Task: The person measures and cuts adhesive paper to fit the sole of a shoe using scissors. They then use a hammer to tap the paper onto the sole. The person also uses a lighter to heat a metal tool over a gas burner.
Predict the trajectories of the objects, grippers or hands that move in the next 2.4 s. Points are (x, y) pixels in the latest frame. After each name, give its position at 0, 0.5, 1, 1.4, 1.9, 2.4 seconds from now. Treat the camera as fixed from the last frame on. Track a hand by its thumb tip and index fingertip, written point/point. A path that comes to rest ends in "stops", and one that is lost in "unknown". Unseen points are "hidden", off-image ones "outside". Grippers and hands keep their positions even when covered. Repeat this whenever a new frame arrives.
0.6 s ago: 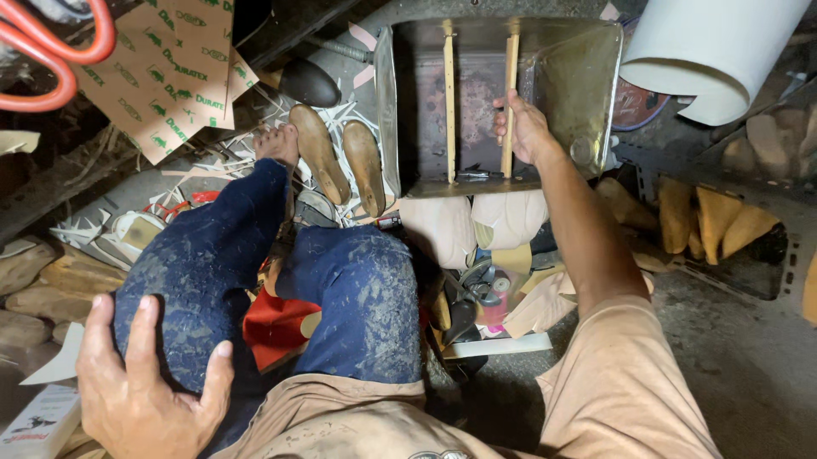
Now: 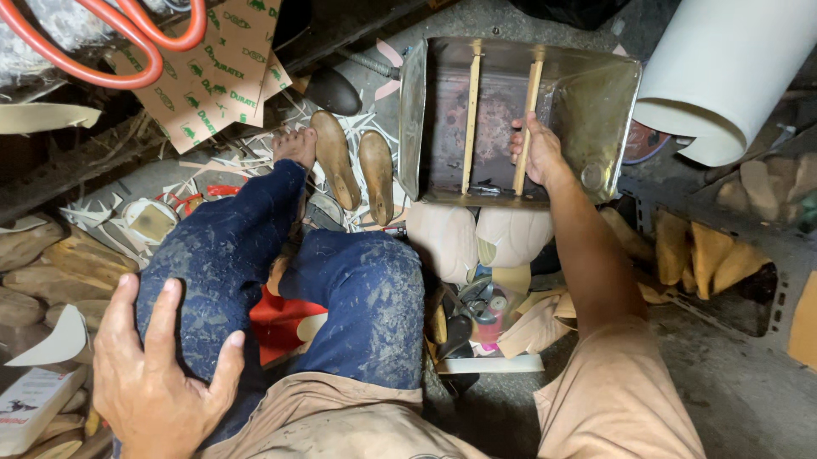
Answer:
square metal tin with two wooden crossbars: (517, 122) (513, 118) (495, 119) stops
left hand: (241, 329)/(173, 278) (237, 347)/(174, 295) (251, 358)/(189, 315) outside/(154, 446) (174, 409)/(98, 366) (241, 439)/(182, 416)
right hand: (531, 113)/(514, 129) (532, 120)/(527, 119) (375, 305)/(376, 285) (353, 317)/(377, 279) (298, 317)/(293, 269) (296, 319)/(279, 285)

